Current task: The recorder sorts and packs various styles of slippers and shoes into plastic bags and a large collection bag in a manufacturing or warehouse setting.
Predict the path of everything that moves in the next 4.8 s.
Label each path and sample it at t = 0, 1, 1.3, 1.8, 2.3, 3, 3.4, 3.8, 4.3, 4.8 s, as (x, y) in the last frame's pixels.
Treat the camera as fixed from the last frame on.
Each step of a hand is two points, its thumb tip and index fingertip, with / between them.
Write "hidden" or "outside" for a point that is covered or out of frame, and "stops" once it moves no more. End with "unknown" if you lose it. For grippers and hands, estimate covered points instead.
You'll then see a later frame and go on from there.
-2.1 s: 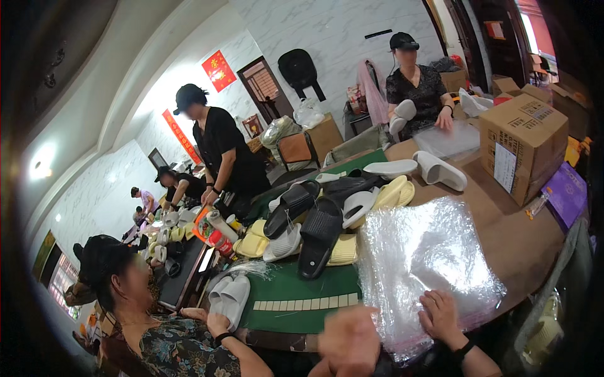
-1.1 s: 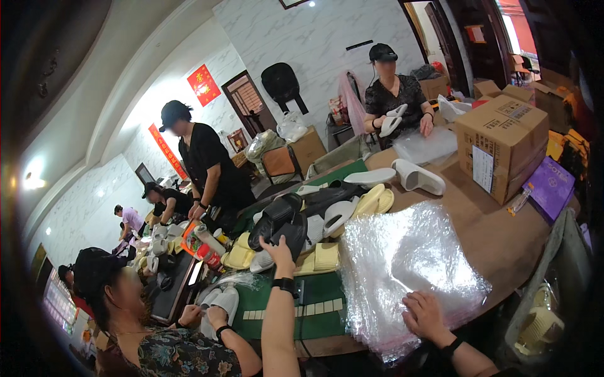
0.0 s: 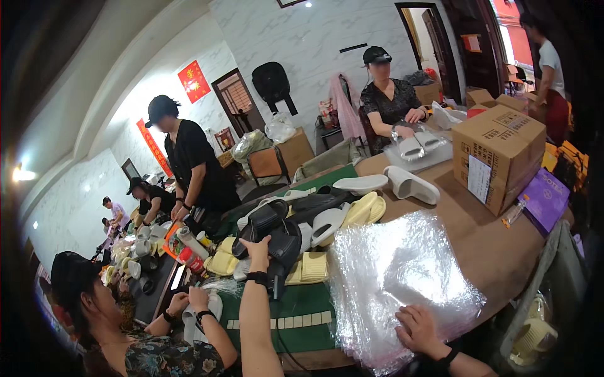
pair of black slippers: (276, 236) (283, 253) (287, 265) (286, 261) (287, 260) (368, 266) (418, 272) (411, 281) stops
left hand: (270, 236)/(244, 239) (281, 246)/(278, 251) (287, 263)/(276, 259) (282, 259)/(274, 255) (281, 257)/(284, 256) (345, 277)/(358, 258) (417, 269)/(397, 257) (419, 345)/(417, 324) (401, 349)/(401, 336) (405, 348)/(404, 335)
right hand: (399, 329)/(399, 316) (397, 329)/(399, 316) (399, 327)/(400, 314) (398, 328)/(398, 315) (398, 327)/(399, 315) (400, 329)/(401, 313) (395, 330)/(398, 311) (398, 332)/(401, 316) (415, 309)/(416, 290) (390, 292)/(397, 269)

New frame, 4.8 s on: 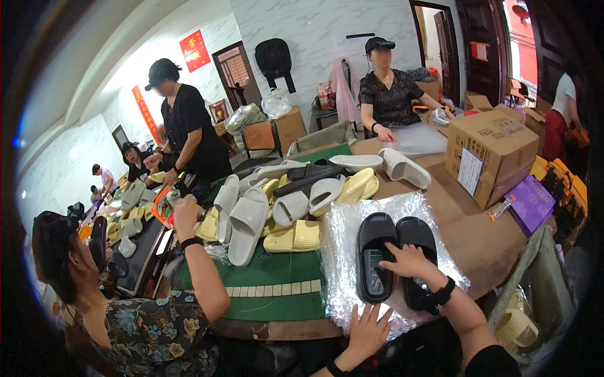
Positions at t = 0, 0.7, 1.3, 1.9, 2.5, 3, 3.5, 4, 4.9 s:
pair of black slippers: (396, 256) (417, 282) (402, 332) (428, 300) (415, 279) (415, 288) (414, 286) (423, 284) (429, 259)
clear plastic bag: (389, 262) (389, 262) (389, 262) (374, 255) (370, 231) (388, 254) (394, 253) (399, 259) (417, 261)
left hand: (391, 323)/(391, 310) (392, 321)/(389, 294) (372, 286)/(369, 267) (388, 289)/(392, 269) (384, 294)/(390, 280) (387, 295)/(392, 279) (385, 292)/(388, 275) (395, 301)/(402, 286) (372, 307)/(373, 303)
right hand: (381, 265)/(387, 245) (440, 315)/(435, 296) (443, 348)/(428, 341) (441, 316)/(449, 308) (418, 310)/(430, 303) (414, 311)/(423, 303) (413, 312)/(418, 305) (416, 310)/(424, 303) (391, 268)/(401, 245)

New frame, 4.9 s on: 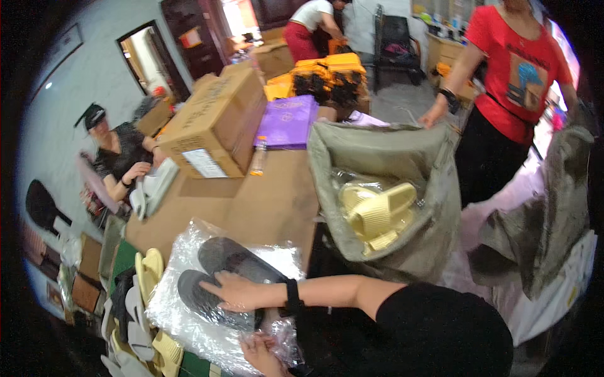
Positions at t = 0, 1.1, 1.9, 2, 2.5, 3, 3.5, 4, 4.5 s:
pair of black slippers: (226, 281) (186, 319) (273, 179) (357, 141) (396, 166) (373, 151) stops
clear plastic bag: (226, 287) (200, 311) (289, 169) (364, 140) (397, 166) (371, 151) stops
green woven sack: (387, 198) (387, 198) (387, 198) (387, 198) (378, 176) (369, 168) (363, 165) (400, 200) (437, 234)
left hand: (256, 339)/(255, 334) (262, 325)/(248, 316) (281, 331)/(272, 319) (283, 323)/(274, 311) (341, 194)/(321, 185) (328, 176)/(325, 173) (332, 187)/(327, 184) (343, 245)/(348, 260) (429, 310)/(414, 307)
right hand: (223, 309)/(208, 286) (248, 266)/(230, 254) (371, 166)/(391, 153) (394, 162)/(411, 153) (390, 243)/(389, 234) (331, 147)/(345, 149) (306, 139)/(304, 135) (418, 235)/(429, 240) (416, 254)/(391, 263)

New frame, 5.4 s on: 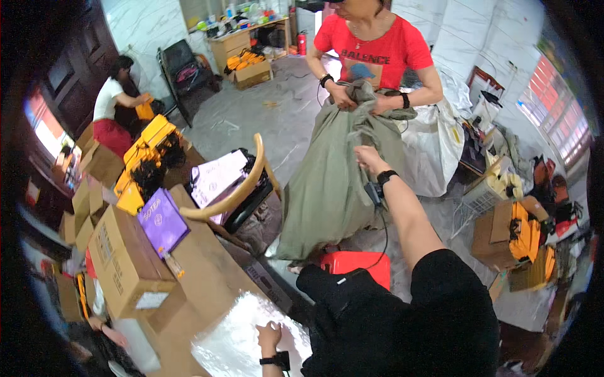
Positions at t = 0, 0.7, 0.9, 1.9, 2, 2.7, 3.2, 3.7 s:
green woven sack: (335, 184) (314, 157) stops
green woven sack: (385, 141) (383, 146) (368, 160) (254, 265) (243, 261) (223, 273) (231, 269) (226, 279)
left hand: (280, 324)/(273, 323) (279, 341)/(278, 339) (271, 325)/(269, 323) (311, 299)/(274, 288) (296, 293)/(272, 287) (241, 302)/(249, 290) (274, 304)/(269, 300) (296, 290)/(289, 285)
right hand: (357, 147)/(356, 148) (377, 164)/(386, 159) (362, 203)/(364, 200) (267, 242)/(250, 256) (254, 239)/(239, 252) (239, 224)/(236, 224) (244, 209)/(234, 206) (253, 257)/(251, 246)

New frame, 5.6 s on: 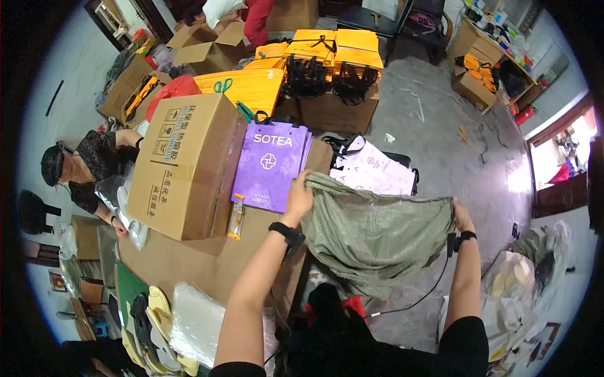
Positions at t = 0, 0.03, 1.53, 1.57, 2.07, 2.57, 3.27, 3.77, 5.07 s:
green woven sack: (376, 231) (377, 233) (375, 227) (375, 227) (369, 235) (368, 242) (361, 245) (356, 243) (361, 249)
left hand: (309, 188)/(307, 173) (313, 188)/(311, 169) (346, 286)/(348, 284) (348, 291)/(350, 290) (350, 302)/(345, 299) (311, 306)/(313, 305) (317, 328)/(323, 327) (320, 323)/(324, 322) (304, 313)/(306, 312)
right hand: (454, 197)/(450, 201) (453, 200)/(448, 204) (370, 292)/(373, 291) (366, 296)/(371, 292) (362, 326)/(361, 320) (389, 294)/(388, 284) (385, 303)/(384, 303) (347, 288)/(345, 282) (300, 210)/(304, 190)

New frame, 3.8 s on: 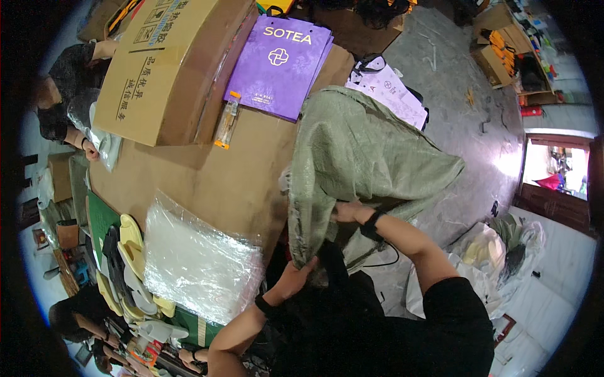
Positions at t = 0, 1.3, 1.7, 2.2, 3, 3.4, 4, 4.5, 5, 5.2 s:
green woven sack: (363, 170) (374, 177) (368, 173) (365, 165) (371, 169) (374, 172) (364, 173) (368, 176) (363, 174) (365, 170)
left hand: (318, 256)/(321, 256) (297, 241)/(298, 239) (298, 239)/(300, 237) (304, 236)/(305, 233) (292, 228)/(300, 230) (294, 229)/(303, 235) (291, 228)/(298, 231) (297, 242)/(301, 237) (303, 243)/(302, 243) (311, 259)/(308, 246)
right hand: (341, 218)/(339, 210) (316, 116)/(324, 95) (310, 106)/(317, 94) (320, 111)/(320, 99) (319, 117)/(308, 103) (315, 139)/(316, 132) (364, 179)/(377, 160) (363, 179)/(369, 157) (350, 248)/(367, 249) (353, 238)/(362, 231)

